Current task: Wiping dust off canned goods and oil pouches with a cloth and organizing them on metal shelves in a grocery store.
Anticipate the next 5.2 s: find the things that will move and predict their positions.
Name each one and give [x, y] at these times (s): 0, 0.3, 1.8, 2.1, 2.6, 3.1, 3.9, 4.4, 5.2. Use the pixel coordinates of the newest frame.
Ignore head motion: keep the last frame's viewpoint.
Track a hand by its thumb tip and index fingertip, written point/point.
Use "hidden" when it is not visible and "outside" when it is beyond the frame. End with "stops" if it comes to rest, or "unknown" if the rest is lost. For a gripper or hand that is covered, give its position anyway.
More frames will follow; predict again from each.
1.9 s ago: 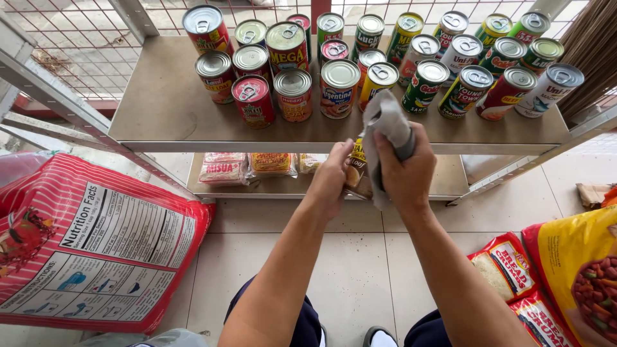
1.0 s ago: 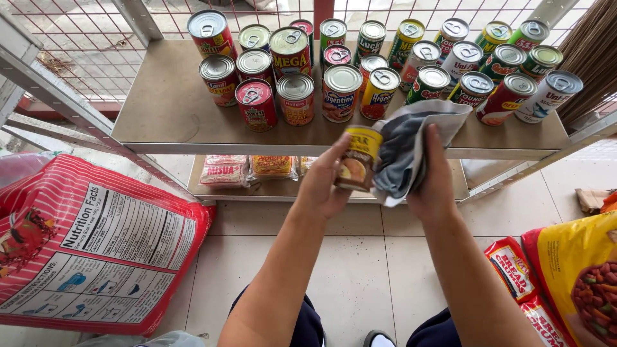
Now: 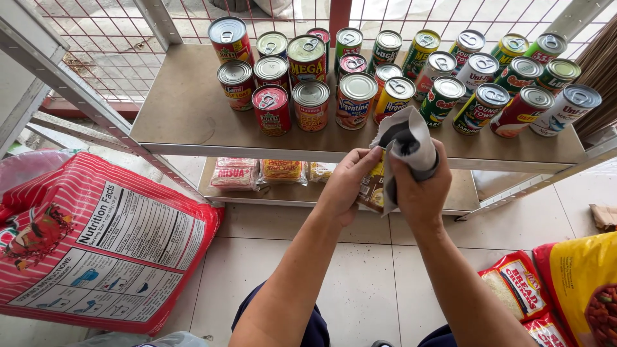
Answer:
gray and white cloth: [407, 145] [411, 141] [402, 140] [446, 153] [399, 144] [417, 135] [401, 145] [388, 149] [371, 155]
Star corned beef can: [373, 183] [376, 181] [375, 182] [338, 157] [371, 178] [334, 149] [227, 105] stops
left hand: [372, 149]/[382, 155] [368, 146]/[387, 156] [366, 151]/[381, 160] [324, 137]/[352, 140] [354, 145]/[381, 149] [349, 145]/[341, 127] [193, 7]/outside outside unknown
right hand: [385, 161]/[408, 141] [400, 151]/[410, 140] [400, 147]/[407, 139] [498, 141]/[454, 128] [380, 164]/[405, 133] [430, 133]/[422, 130] [399, 147]/[401, 135] unknown

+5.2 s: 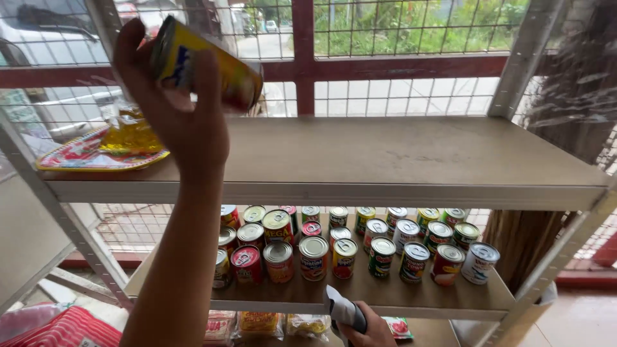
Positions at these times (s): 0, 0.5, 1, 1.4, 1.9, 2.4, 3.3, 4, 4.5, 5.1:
gray and white cloth: [344, 311] [379, 315] [344, 318] [344, 320] [364, 298] [391, 293] [333, 315] [368, 294] [345, 314] [383, 284]
yellow Argentina can: [207, 67] [327, 331] [330, 320] [334, 331] [347, 338] [323, 314] hidden [323, 317] [333, 325] [345, 326]
left hand: [213, 76]/[152, 50] [313, 302]/[333, 309] [313, 298]/[342, 307] [312, 299]/[345, 308] [325, 300]/[354, 314] [302, 295]/[330, 301] [309, 297]/[342, 302] [307, 297]/[333, 304] [330, 307]/[342, 309] [335, 306]/[347, 311]
right hand: [339, 325]/[345, 305] [385, 301]/[376, 298] [352, 329]/[354, 292] outside/[345, 297] [358, 306]/[365, 297] [407, 294]/[388, 282] [327, 331]/[342, 291] [381, 297]/[367, 285] [335, 335]/[351, 291] [383, 288]/[379, 283]

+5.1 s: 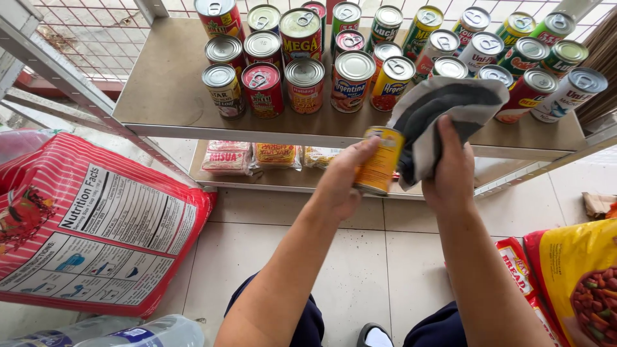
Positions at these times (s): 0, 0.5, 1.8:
gray and white cloth: [442, 116] [429, 119] [457, 128]
yellow Argentina can: [378, 161] [354, 156] [357, 147]
left hand: [369, 137]/[380, 142] [337, 123]/[368, 134] [352, 129]/[372, 133]
right hand: [441, 121]/[434, 113] [428, 147]/[426, 119] [485, 117]/[458, 102]

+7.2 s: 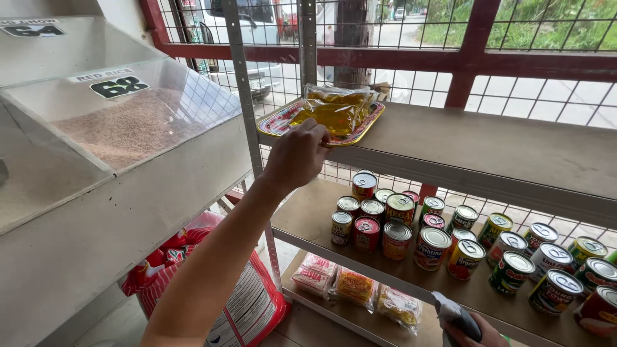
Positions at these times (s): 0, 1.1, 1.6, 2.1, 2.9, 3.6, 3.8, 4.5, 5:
gray and white cloth: [455, 318] [432, 335] [447, 285] [361, 331] [412, 291] [312, 331] [340, 300] [321, 321] [320, 307]
red patterned tray of oil pouches: [323, 118] [280, 186] [303, 298] [354, 321] [345, 320] [358, 317] [357, 322] [343, 315] [333, 314]
left hand: [331, 148]/[322, 137] [222, 240]/[230, 204] outside/[263, 319] outside/[319, 339] outside/[321, 335] outside/[324, 338] outside/[323, 339] outside/[311, 339] outside/[304, 341]
right hand: [452, 326]/[459, 313] [424, 334]/[428, 322] [444, 291]/[444, 281] [362, 342]/[361, 312] [405, 291]/[414, 270] outside/[320, 317] [354, 329]/[338, 299] [347, 340]/[325, 310] [343, 322]/[323, 298]

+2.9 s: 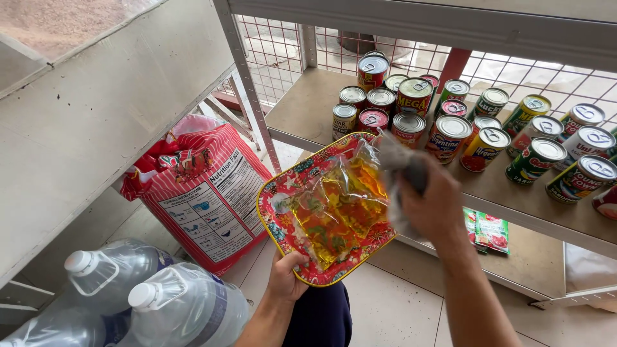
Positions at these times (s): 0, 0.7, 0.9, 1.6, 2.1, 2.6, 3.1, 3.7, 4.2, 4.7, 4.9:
gray and white cloth: [403, 178] [296, 217] [325, 189] [306, 208] [306, 196] [328, 162] [295, 231] [374, 158] [417, 176] [451, 251] [452, 260]
red patterned tray of oil pouches: [333, 207] [345, 205] [343, 209] [329, 203] [320, 203] [320, 204] [316, 193] [316, 202] [303, 184] [317, 87] [322, 73]
left hand: [306, 258]/[308, 221] [310, 262]/[312, 223] [308, 262]/[310, 225] [300, 264]/[299, 224] [293, 260]/[292, 226] [294, 261]/[295, 230] [290, 253]/[292, 224] [290, 259]/[291, 224] [284, 251]/[280, 217] [316, 138]/[306, 121] [324, 117]/[311, 103]
right hand: [396, 178]/[408, 157] [317, 231]/[304, 205] [339, 215]/[323, 188] [332, 225]/[310, 198] [329, 209]/[308, 187] [348, 177]/[336, 151] [322, 240]/[298, 226] [384, 184]/[370, 157] [438, 198]/[421, 172] [475, 265]/[456, 240] [478, 273]/[456, 247]

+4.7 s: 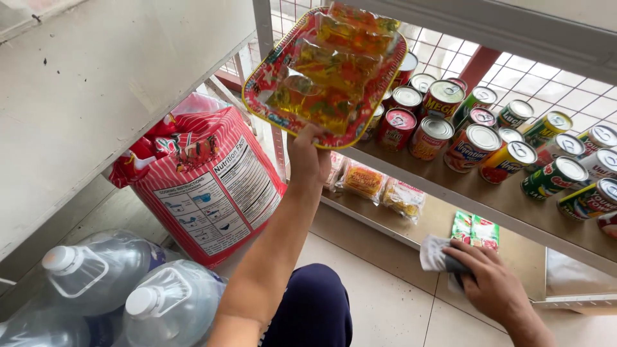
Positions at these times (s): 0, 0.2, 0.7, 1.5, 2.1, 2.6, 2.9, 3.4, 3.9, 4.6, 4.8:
gray and white cloth: [442, 258] [440, 266] [442, 281] [438, 282] [438, 281] [439, 276] [437, 279] [434, 279] [435, 279] [437, 275] [437, 273]
red patterned tray of oil pouches: [326, 75] [332, 61] [329, 57] [329, 69] [326, 79] [328, 80] [327, 82] [327, 82] [327, 82] [327, 83] [328, 88]
left hand: [320, 130]/[310, 111] [329, 109]/[315, 92] [329, 87]/[317, 69] [322, 102]/[316, 91] [318, 107]/[318, 100] [334, 101]/[342, 98] [366, 99]/[362, 103] [374, 104]/[371, 104] [363, 102]/[364, 100] [336, 115]/[342, 125] [338, 123]/[341, 135]
right hand: [463, 274]/[447, 248] [464, 281]/[446, 254] [467, 300]/[445, 269] [468, 304]/[441, 271] [464, 298]/[441, 270] [459, 292]/[440, 265] [456, 294]/[438, 268] [456, 295]/[436, 268] [456, 292]/[435, 267] [458, 286]/[438, 262] [458, 284]/[438, 261]

